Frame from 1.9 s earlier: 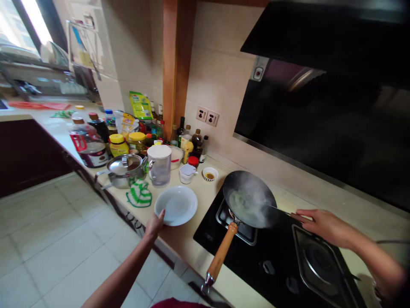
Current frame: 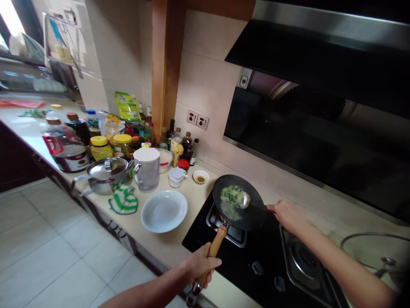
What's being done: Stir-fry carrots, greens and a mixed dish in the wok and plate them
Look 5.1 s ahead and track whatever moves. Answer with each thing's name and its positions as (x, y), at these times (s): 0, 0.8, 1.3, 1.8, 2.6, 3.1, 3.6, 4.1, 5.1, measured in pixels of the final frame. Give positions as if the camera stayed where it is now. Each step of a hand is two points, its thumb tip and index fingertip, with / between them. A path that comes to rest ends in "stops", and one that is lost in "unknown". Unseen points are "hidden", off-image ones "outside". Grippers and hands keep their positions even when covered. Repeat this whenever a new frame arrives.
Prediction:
metal spatula with wooden handle: (259, 206) (267, 216) (249, 196) (249, 207) (271, 216) (270, 197) (267, 203) (255, 199) (248, 200)
chopped leafy greens: (233, 198) (228, 206) (229, 197) (230, 199) (234, 200) (230, 200) (229, 205) (227, 198) (230, 196)
right hand: (278, 211)/(269, 213) (288, 211)/(277, 210) (266, 202)/(259, 202) (268, 205)/(261, 205) (289, 213)/(280, 211) (293, 201)/(281, 203) (285, 205)/(281, 208) (275, 200)/(269, 202) (261, 211)/(255, 209)

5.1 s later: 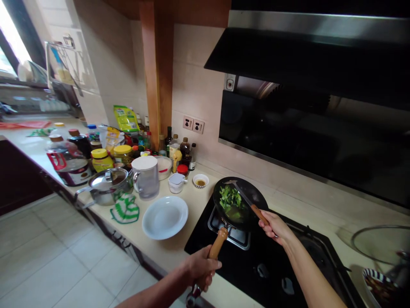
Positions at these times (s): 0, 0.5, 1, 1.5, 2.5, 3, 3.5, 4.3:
metal spatula with wooden handle: (247, 200) (251, 206) (250, 204) (249, 208) (255, 221) (258, 222) (263, 224) (253, 209)
chopped leafy greens: (230, 198) (232, 200) (232, 201) (232, 202) (231, 204) (231, 205) (229, 205) (235, 208)
right hand: (261, 211)/(255, 209) (266, 217)/(261, 217) (263, 214)/(257, 213) (261, 218)/(256, 217) (271, 238)/(268, 241) (271, 241)/(268, 232) (282, 241)/(275, 232) (263, 222)/(261, 220)

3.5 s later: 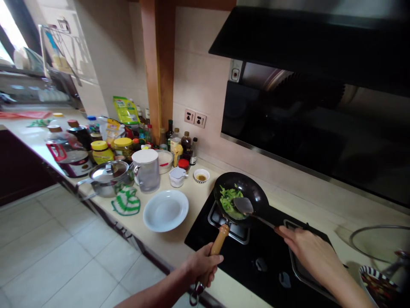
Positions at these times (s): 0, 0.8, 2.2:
metal spatula with wooden handle: (264, 221) (254, 205) (256, 229)
left hand: (226, 257)/(218, 253) (230, 261)/(220, 255) (211, 249)/(216, 258)
right hand: (283, 238)/(276, 229) (263, 219)/(261, 216) (270, 250)/(264, 248)

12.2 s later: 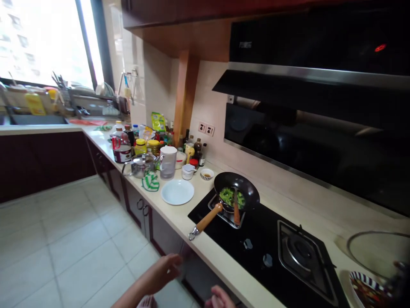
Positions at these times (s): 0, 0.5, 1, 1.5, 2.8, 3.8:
metal spatula with wooden handle: (236, 203) (237, 208) (250, 198) (242, 193) (251, 191) (242, 189)
chopped leafy greens: (232, 198) (232, 198) (232, 198) (230, 195) (234, 188) (225, 189)
left hand: (183, 273)/(182, 269) (193, 210)/(196, 225) (215, 211)/(211, 218) (216, 217)/(212, 219) stops

